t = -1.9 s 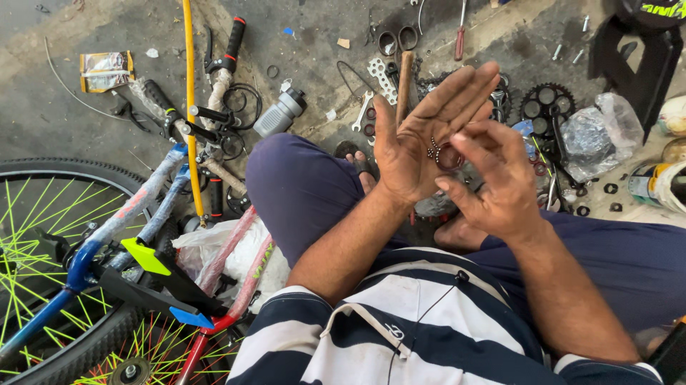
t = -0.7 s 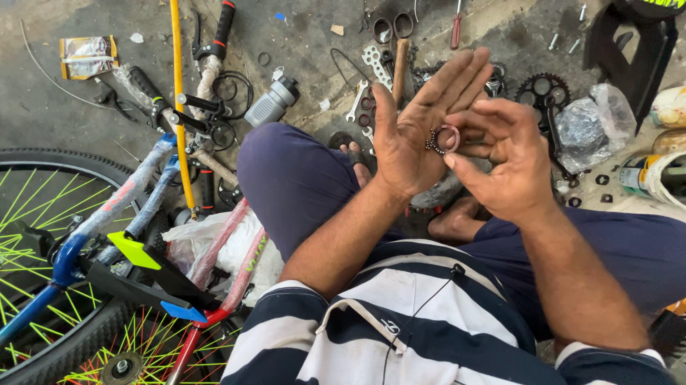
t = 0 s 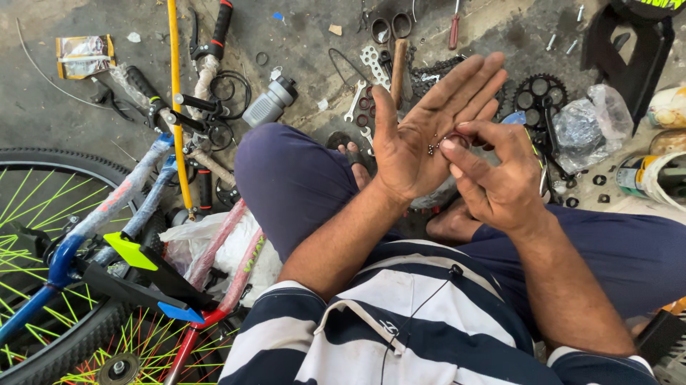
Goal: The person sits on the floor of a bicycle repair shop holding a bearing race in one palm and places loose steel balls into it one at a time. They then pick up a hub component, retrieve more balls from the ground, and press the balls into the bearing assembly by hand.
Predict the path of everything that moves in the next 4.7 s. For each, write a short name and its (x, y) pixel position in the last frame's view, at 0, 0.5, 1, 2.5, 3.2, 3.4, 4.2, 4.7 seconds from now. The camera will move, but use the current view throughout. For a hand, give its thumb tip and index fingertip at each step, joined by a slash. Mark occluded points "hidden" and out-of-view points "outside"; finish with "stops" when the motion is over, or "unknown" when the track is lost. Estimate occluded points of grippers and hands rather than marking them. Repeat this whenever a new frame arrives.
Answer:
ring-shaped bearing race with steel balls: (454, 144) (453, 144) (451, 145) (447, 156) (447, 157) (446, 156) (444, 152) (440, 149)
right hand: (455, 165)/(447, 145) (451, 161)/(448, 138) (446, 166)/(478, 110) (442, 171)/(449, 149) (442, 174)/(447, 148) (440, 173)/(443, 147) (438, 173)/(468, 115) (444, 167)/(476, 106)

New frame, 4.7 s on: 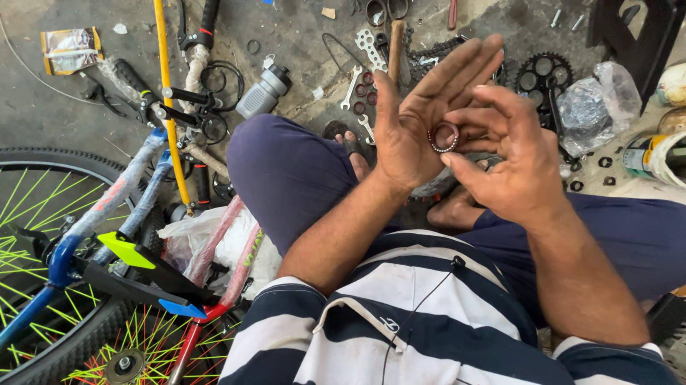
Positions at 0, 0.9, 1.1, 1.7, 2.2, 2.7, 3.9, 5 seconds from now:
ring-shaped bearing race with steel balls: (443, 137) (448, 138) (445, 140) (453, 140) (449, 133) (456, 139) hidden outside
left hand: (367, 78)/(468, 53) (367, 80)/(470, 55) (366, 78)/(467, 53) (365, 79)/(470, 52) (378, 74)/(479, 59) (370, 82)/(480, 63) (346, 97)/(307, 68) outside
right hand: (446, 155)/(480, 91) (446, 162)/(439, 140) (444, 160)/(437, 135) (448, 160)/(482, 105) (451, 152)/(480, 94) (450, 155)/(452, 131) (407, 163)/(400, 158) (379, 147)/(375, 143)

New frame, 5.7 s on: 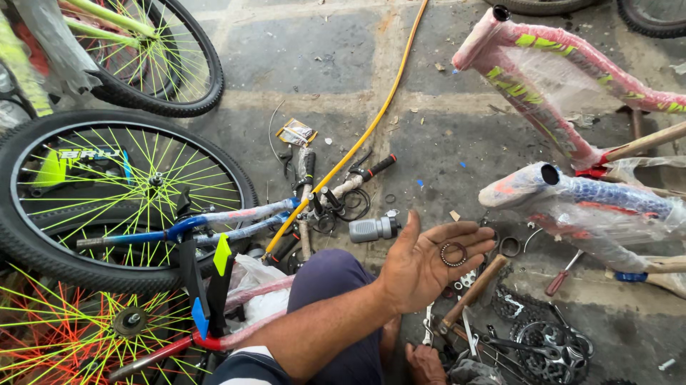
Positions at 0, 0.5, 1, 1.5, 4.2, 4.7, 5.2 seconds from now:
ring-shaped bearing race with steel balls: (453, 255) (456, 300) (463, 352) (462, 356) hidden hidden (511, 371)
grey rag: (477, 374) (477, 374) (477, 374) (477, 374) outside outside outside
left hand: (407, 209)/(474, 227) (429, 245)/(487, 278) (445, 286)/(501, 331) (450, 293)/(509, 338) unknown
right hand: (406, 348)/(407, 334) (461, 333)/(466, 327) (480, 358)/(500, 337) (473, 347)/(490, 331) outside outside outside

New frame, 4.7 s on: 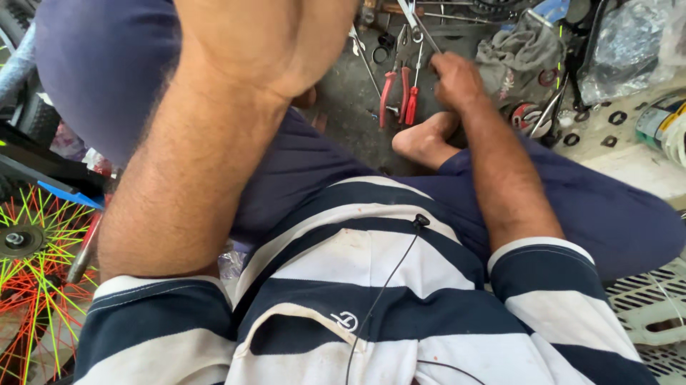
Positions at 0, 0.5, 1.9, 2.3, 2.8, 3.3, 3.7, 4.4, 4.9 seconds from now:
right hand: (433, 76)/(429, 61) (435, 77)/(424, 64) outside outside outside outside (453, 39)/outside (561, 7)/outside (395, 91)/(399, 55)

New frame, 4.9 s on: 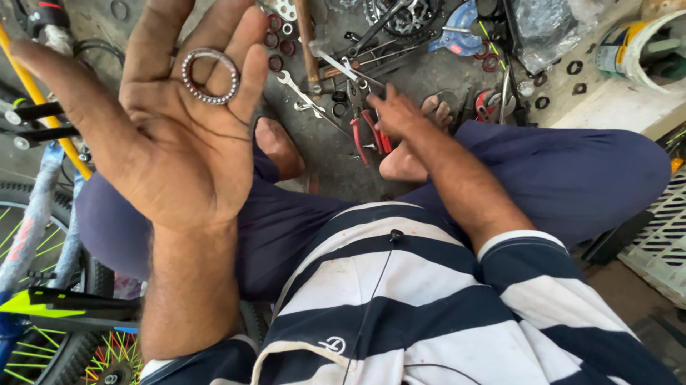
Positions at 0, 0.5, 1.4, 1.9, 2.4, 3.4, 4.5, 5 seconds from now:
ring-shaped bearing race with steel balls: (210, 76) (205, 55) (151, 58) hidden hidden hidden (91, 198) (49, 244)
red-handled pliers: (361, 122) (361, 122) (378, 118) (395, 120) (401, 93) stops
reddish-brown low stool: hidden hidden hidden (334, 211) (334, 211) (330, 210) (341, 197) (338, 200)
left hand: (27, 86)/(194, 28) (60, 54)/outside outside (103, 318)/(151, 227) unknown
right hand: (378, 125)/(369, 96) (360, 130)/(341, 105) (370, 96)/(381, 59) (380, 105)/(379, 79) (366, 123)/(357, 108) (337, 219)/(345, 200) (332, 193)/(345, 186) (361, 126)/(366, 120)

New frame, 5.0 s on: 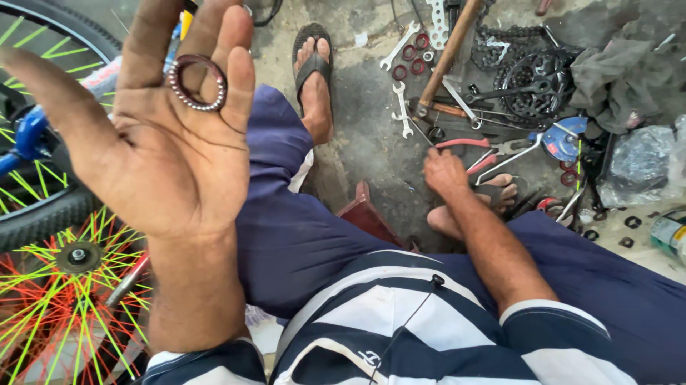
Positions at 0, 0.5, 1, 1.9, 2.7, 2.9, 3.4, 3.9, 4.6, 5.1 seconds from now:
ring-shaped bearing race with steel balls: (197, 82) (226, 87) (335, 210) (473, 134) (490, 112) (486, 115) (487, 139) (480, 126) hidden hidden
left hand: (8, 64)/(181, 10) (55, 70)/(206, 46) (226, 192)/(333, 160) (404, 77)/(497, 80) (428, 50)/(518, 60) (421, 55)/(513, 63) (427, 75)/(507, 91) (433, 79)/(458, 81) (545, 351)/(579, 313) (529, 349)/(569, 312)
right hand: (424, 165)/(430, 164) (435, 182)/(443, 168) (424, 177)/(433, 152) (468, 183)/(518, 138) (479, 168)/(518, 117) (473, 170)/(523, 119) (476, 161)/(544, 115) (487, 152)/(574, 111) (469, 118)/(492, 82) (466, 126)/(495, 87)

